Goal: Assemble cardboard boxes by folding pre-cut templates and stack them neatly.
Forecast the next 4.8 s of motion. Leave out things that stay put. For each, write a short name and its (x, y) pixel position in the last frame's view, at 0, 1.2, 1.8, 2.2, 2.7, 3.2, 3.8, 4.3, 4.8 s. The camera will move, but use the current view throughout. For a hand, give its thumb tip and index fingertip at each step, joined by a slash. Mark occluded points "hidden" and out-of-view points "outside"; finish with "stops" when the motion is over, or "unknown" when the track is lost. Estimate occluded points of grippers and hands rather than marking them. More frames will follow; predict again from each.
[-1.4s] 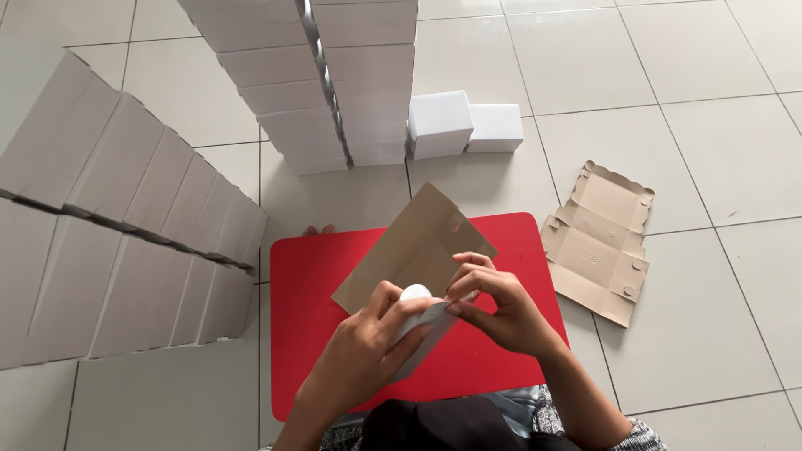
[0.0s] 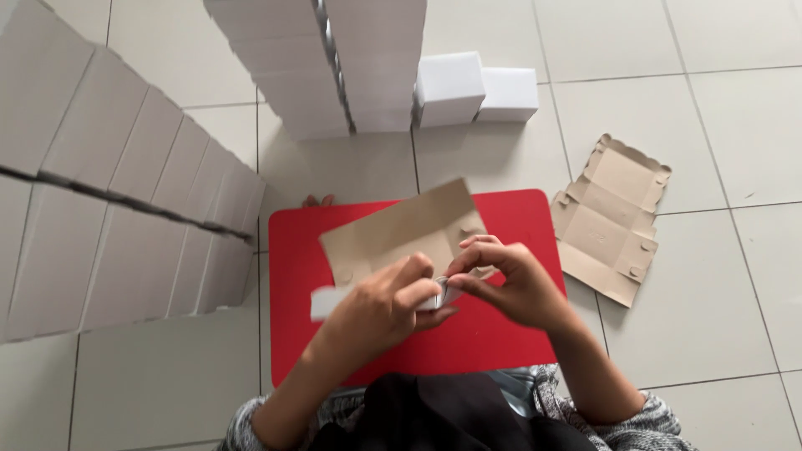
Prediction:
white cardboard box with brown inside: (401, 251) (406, 246) (386, 245) (367, 285) (380, 275) (383, 278) (388, 273) (378, 272) (360, 275)
left hand: (453, 309)/(434, 291) (441, 323)/(445, 284) (432, 296)/(432, 274) (422, 327)/(412, 346) (410, 328)/(418, 319) (418, 326)/(429, 323) (446, 361)/(447, 308) (415, 316)/(415, 305) (418, 306)/(418, 301)
right hand: (448, 282)/(450, 277) (517, 239)/(528, 223) (444, 318)/(446, 315) (411, 357)/(427, 324) (445, 339)/(451, 342) (436, 325)/(441, 336) (433, 317)/(454, 312) (435, 316)/(440, 318) (434, 303)/(433, 303)

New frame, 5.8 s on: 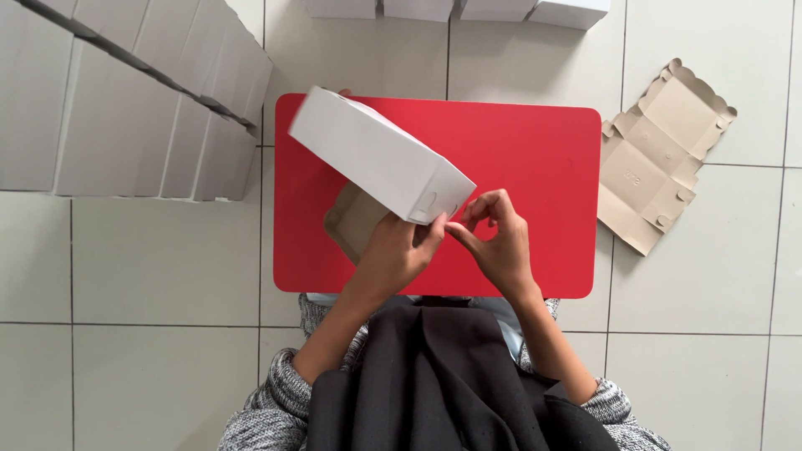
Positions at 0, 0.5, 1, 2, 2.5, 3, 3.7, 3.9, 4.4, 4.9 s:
white cardboard box with brown inside: (376, 169) (371, 162) (443, 216) (440, 198) (436, 198) (435, 202) (428, 198) (425, 198) (427, 198) (424, 192)
left hand: (455, 223)/(439, 226) (446, 221)/(430, 203) (459, 210)/(454, 190) (453, 243)/(440, 255) (404, 152)/(443, 171) (460, 190)/(456, 192) (464, 185)/(458, 186) (460, 184)/(459, 185) (459, 195)/(461, 203) (438, 186)/(437, 184)
right hand: (446, 225)/(474, 216) (460, 208)/(459, 202) (548, 243)/(511, 165) (531, 203)/(514, 166) (499, 210)/(485, 178) (474, 201)/(477, 176) (476, 193)/(472, 188) (471, 194)/(468, 191) (468, 193)/(466, 193) (461, 195)/(462, 193)

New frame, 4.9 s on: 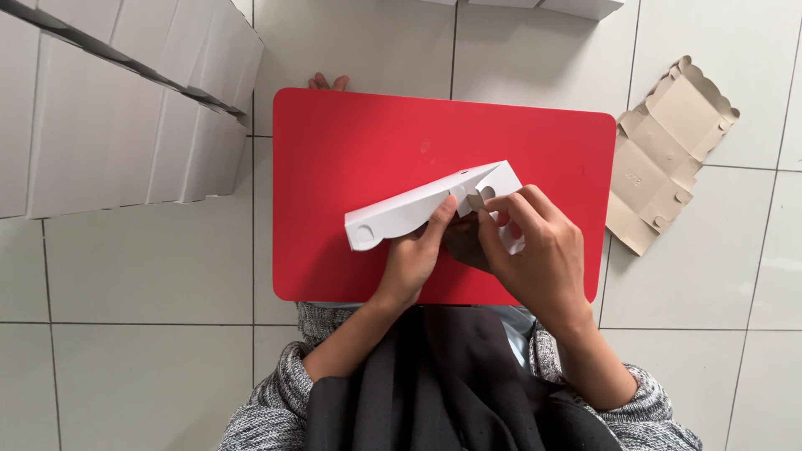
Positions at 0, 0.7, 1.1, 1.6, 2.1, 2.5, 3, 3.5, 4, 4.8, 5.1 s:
white cardboard box with brown inside: (445, 207) (446, 208) (452, 198) (441, 198) (445, 184) (447, 182) (447, 191) (491, 237) (472, 199) (516, 166) (566, 88)
left hand: (462, 203)/(455, 194) (481, 224)/(464, 199) (481, 249)/(470, 214) (468, 222)/(464, 217) (474, 215)/(466, 187) (457, 203)/(467, 177) (351, 257)/(380, 226) (463, 233)/(452, 164) (447, 208)/(449, 149) (492, 222)/(489, 148) (513, 135)/(503, 90)
right hand: (486, 213)/(487, 212) (480, 205)/(483, 198) (472, 216)/(477, 180) (469, 230)/(495, 198) (497, 216)/(500, 219) (490, 224)/(490, 222) (543, 175)/(541, 157) (504, 188)/(511, 153) (483, 268)/(479, 233) (559, 188)/(569, 173) (607, 123)/(606, 110)

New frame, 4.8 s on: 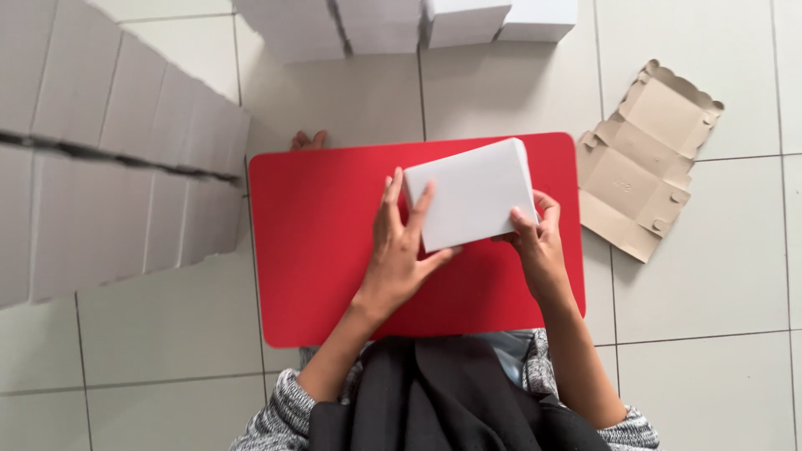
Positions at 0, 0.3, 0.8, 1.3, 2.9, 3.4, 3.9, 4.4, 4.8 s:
white cardboard box with brown inside: (470, 194) (506, 116) outside outside stops
white cardboard box with brown inside: (647, 159) (647, 159) (647, 159) (647, 159) (640, 168) (473, 208) (443, 214) (435, 246) (434, 231)
left hand: (454, 250)/(436, 182) (460, 167)/(444, 127) (464, 27)/outside (488, 69)/(473, 15) (617, 217)/(626, 208) (413, 170)/(408, 139) (424, 318)/(433, 283) (393, 344)/(401, 333) (381, 255)/(375, 244)
right hand: (517, 210)/(530, 192) (553, 142)/(556, 128) outside outside outside (508, 315)/(501, 311) (440, 284)/(454, 258) (498, 338)/(483, 318) (494, 253)/(500, 238)

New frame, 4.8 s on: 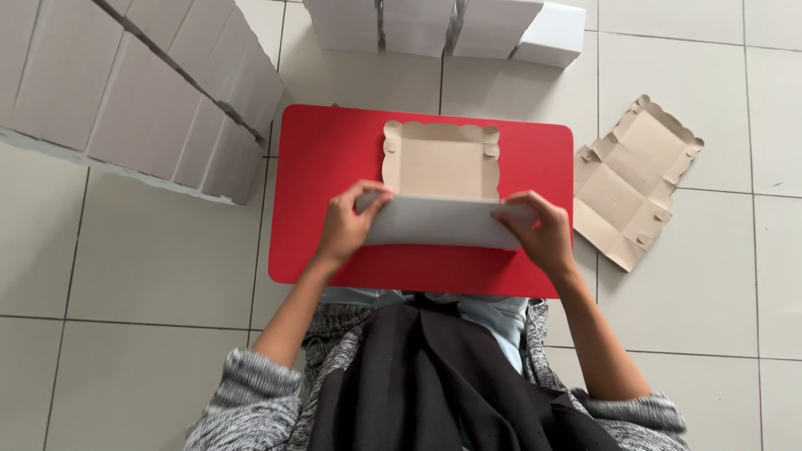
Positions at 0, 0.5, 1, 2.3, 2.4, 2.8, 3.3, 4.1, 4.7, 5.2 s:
white cardboard box with brown inside: (441, 194) (438, 187) (436, 190) (448, 199) (453, 196) (466, 200) (446, 243) (401, 225) (398, 213) (404, 199)
left hand: (393, 199)/(389, 190) (433, 208)/(436, 173) (435, 210)/(426, 161) (414, 152)/(420, 143) (417, 150)/(421, 141) (452, 209)/(443, 211) (480, 252)/(472, 240) (463, 258)/(461, 248) (451, 254)/(456, 240) (456, 255)/(454, 238)
right hand: (494, 216)/(501, 201) (450, 192)/(453, 159) (436, 165)/(447, 139) (497, 166)/(501, 153) (505, 167)/(502, 160) (537, 190)/(532, 186) (507, 246)/(499, 248) (467, 253)/(476, 257) (458, 249)/(465, 254) (459, 257)/(465, 257)

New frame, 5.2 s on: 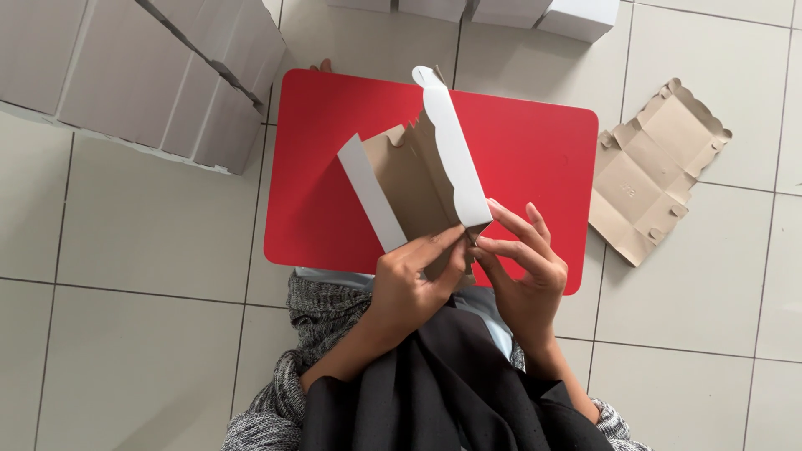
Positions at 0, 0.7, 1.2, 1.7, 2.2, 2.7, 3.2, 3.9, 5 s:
white cardboard box with brown inside: (416, 182) (386, 174) (381, 167) (384, 185) (397, 182) (405, 189) (408, 179) (427, 185) (449, 231)
left hand: (468, 246)/(468, 227) (443, 231)/(441, 223) (442, 230)/(439, 221) (448, 239)/(443, 232) (463, 242)/(455, 235) (467, 241)/(468, 235) (466, 244)/(464, 231) (449, 283)/(443, 284) (425, 284)/(433, 258)
right hand: (471, 247)/(477, 248) (454, 230)/(459, 238) (448, 225)/(454, 231) (455, 226)/(460, 233) (464, 232)/(470, 241) (471, 235)/(478, 241) (469, 248)/(473, 245) (523, 205)/(525, 165) (473, 246)/(483, 259)

